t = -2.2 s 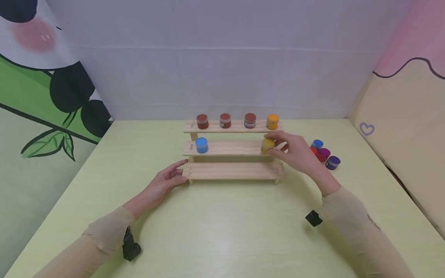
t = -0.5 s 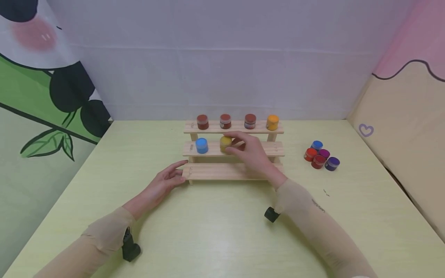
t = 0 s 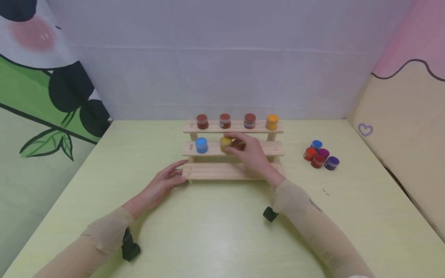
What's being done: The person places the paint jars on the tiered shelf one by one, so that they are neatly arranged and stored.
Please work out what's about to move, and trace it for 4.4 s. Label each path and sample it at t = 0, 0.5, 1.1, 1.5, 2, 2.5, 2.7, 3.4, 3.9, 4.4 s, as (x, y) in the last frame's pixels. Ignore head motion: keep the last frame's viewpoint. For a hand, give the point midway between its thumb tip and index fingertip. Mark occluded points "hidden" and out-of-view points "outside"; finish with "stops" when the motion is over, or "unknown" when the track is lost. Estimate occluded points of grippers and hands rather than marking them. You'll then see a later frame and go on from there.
right hand: (218, 143) (218, 144) (219, 144) (219, 144) (219, 143) (222, 143) (225, 142) (246, 141) (270, 139) (290, 144)

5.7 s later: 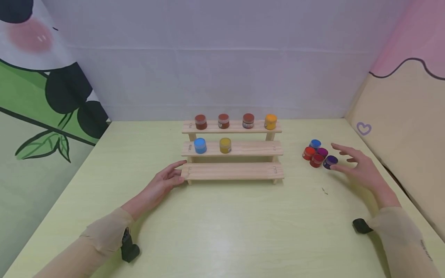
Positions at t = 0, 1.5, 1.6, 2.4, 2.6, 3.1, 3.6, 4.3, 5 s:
dark violet paint jar: (330, 162) (326, 152) (323, 152) (291, 145) (285, 145) (265, 143) (256, 142) (250, 142) (249, 144)
right hand: (323, 156) (318, 151) (316, 150) (285, 144) (278, 144) (259, 142) (250, 140) (244, 140) (244, 143)

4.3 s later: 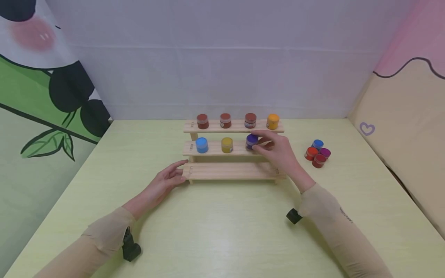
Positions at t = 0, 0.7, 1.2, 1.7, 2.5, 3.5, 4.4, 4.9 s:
right hand: (246, 140) (245, 142) (245, 143) (245, 144) (246, 143) (284, 142) (300, 143) (306, 146)

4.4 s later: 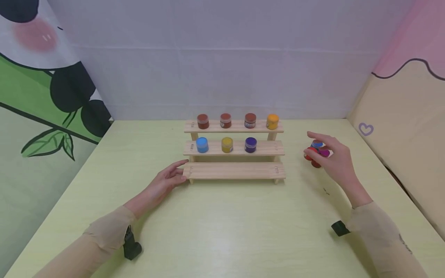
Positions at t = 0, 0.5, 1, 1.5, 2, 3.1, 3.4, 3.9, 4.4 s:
right hand: (300, 143) (306, 146) (307, 151) (309, 155) (307, 160) (306, 166) stops

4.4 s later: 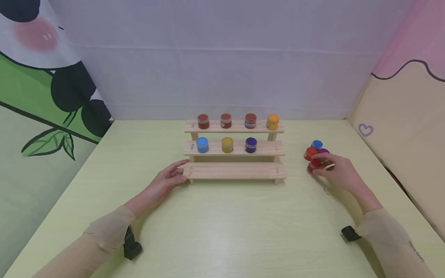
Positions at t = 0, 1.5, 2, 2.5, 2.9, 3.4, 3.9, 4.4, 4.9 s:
dark red paint jar: (314, 165) (303, 151) (296, 147) (289, 144) (280, 142) (276, 142) stops
right hand: (306, 165) (294, 151) (288, 146) (281, 143) (273, 141) (268, 141) stops

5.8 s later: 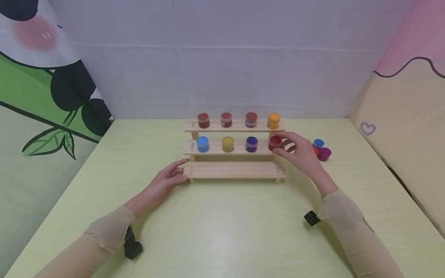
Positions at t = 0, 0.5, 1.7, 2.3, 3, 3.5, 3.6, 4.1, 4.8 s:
right hand: (267, 142) (273, 140) (287, 140) (297, 142) (309, 145) (314, 148) stops

